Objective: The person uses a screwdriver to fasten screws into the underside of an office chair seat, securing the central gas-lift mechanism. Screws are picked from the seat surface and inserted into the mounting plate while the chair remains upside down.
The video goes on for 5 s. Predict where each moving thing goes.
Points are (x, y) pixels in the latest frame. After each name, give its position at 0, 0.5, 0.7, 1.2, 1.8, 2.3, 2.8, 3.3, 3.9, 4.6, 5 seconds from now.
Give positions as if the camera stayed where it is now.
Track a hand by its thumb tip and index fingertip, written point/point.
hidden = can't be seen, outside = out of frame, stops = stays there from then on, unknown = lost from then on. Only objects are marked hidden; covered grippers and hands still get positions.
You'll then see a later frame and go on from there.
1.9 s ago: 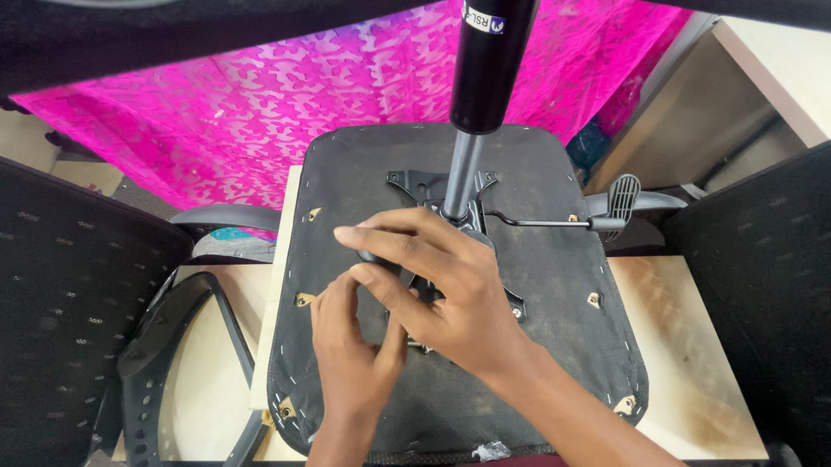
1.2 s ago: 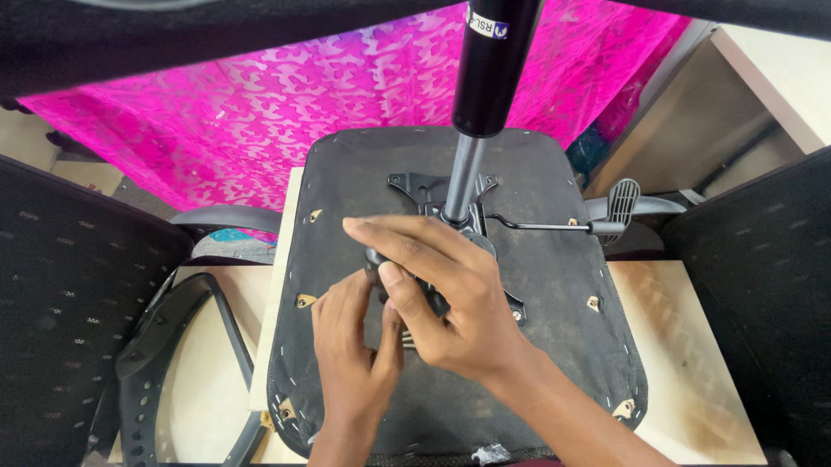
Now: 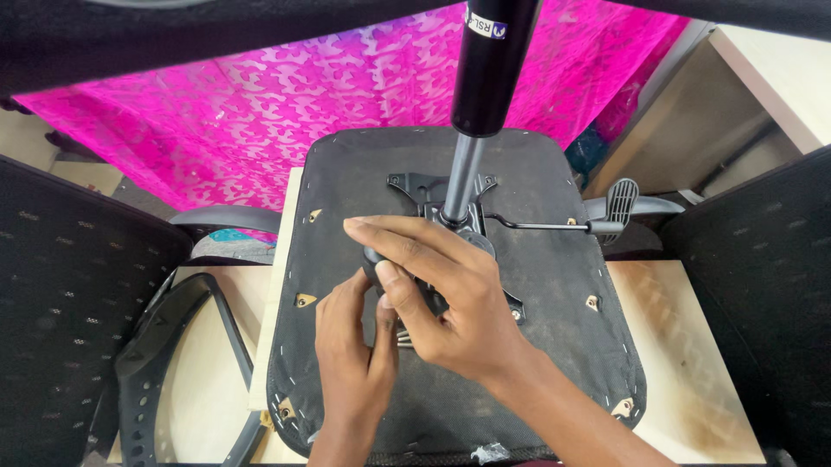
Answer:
right hand: (385, 272)/(365, 236) (360, 274)/(351, 236) (373, 270)/(358, 233) (373, 268)/(361, 234) (357, 283)/(354, 239) (386, 272)/(369, 240) (380, 266)/(362, 233) (364, 265)/(354, 230) (369, 271)/(360, 236) (357, 286)/(353, 246) (361, 284)/(354, 245)

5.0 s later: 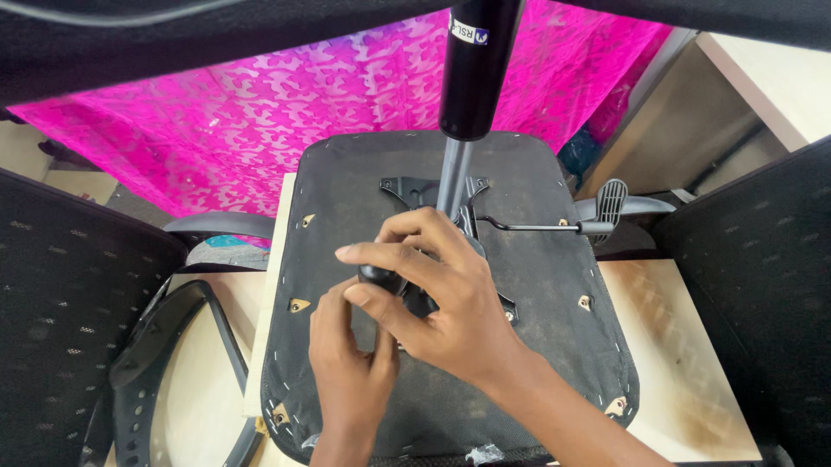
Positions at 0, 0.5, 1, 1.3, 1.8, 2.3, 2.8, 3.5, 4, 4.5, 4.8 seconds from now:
black-handled screwdriver: (378, 279) (370, 270) (362, 274) (361, 274) (357, 274) (373, 278) (361, 275) (363, 277) (377, 277) (366, 274) (365, 272)
right hand: (353, 288)/(346, 249) (364, 280)/(347, 242) (362, 276)/(344, 239) (372, 273)/(347, 243) (354, 276)/(340, 243) (346, 285)/(339, 259) (346, 284)/(329, 249) (340, 288)/(330, 253) (342, 288)/(341, 253) (336, 292)/(333, 254) (341, 283)/(327, 249)

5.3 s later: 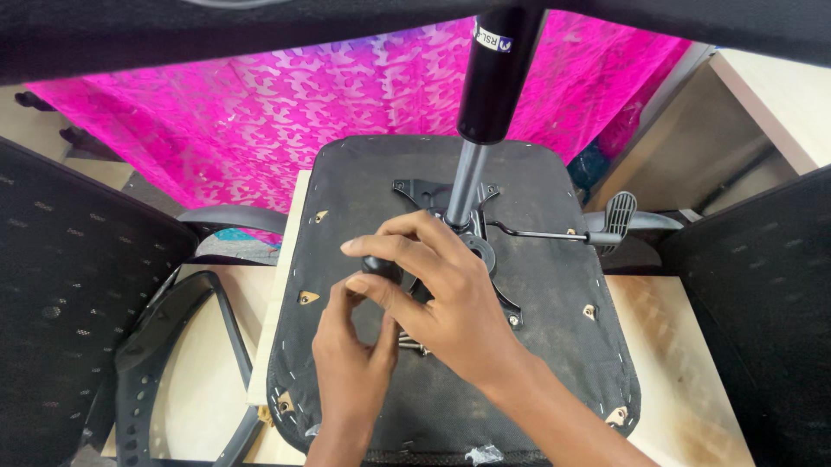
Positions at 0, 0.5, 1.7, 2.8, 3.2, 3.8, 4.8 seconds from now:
black-handled screwdriver: (380, 271) (379, 276) (386, 281) (385, 272) (386, 272) (385, 258) (440, 238)
left hand: (392, 310)/(366, 281) (389, 315)/(372, 288) (386, 335)/(377, 322) (385, 333)/(380, 318) (385, 332)/(380, 318) (394, 335)/(380, 331) (410, 352)/(393, 335)
right hand: (357, 282)/(351, 241) (354, 290)/(347, 251) (393, 269)/(375, 230) (372, 246)/(363, 218) (374, 247)/(365, 215) (357, 273)/(371, 220) (481, 203)/(483, 193)

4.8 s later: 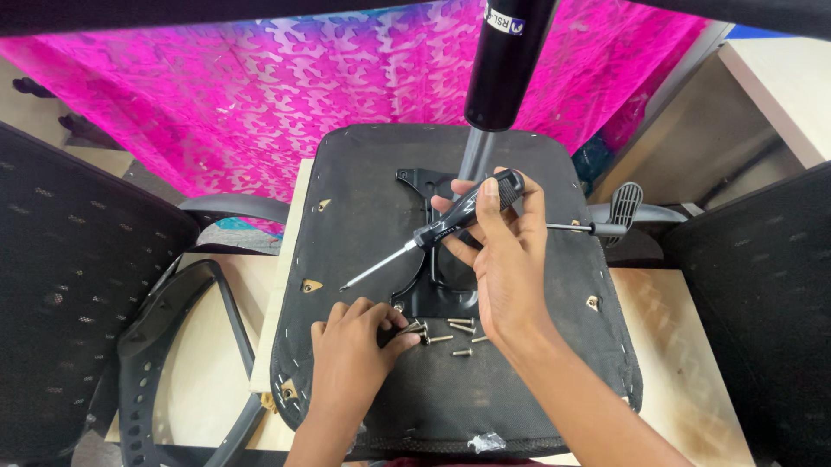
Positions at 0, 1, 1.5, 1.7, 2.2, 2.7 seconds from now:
black-handled screwdriver: (448, 224) (526, 226) (569, 158) (538, 149) (512, 160) (513, 162)
silver screw: (412, 327) (461, 200) (536, 181) (506, 173) hidden hidden
left hand: (415, 340)/(398, 324) (459, 206)/(457, 196) (483, 307)/(446, 220) (476, 309)/(439, 228) stops
right hand: (490, 189)/(491, 180) (467, 191)/(472, 195) (536, 168)/(551, 174) (512, 165)/(525, 156) (506, 168)/(512, 155) (501, 177)/(512, 159)

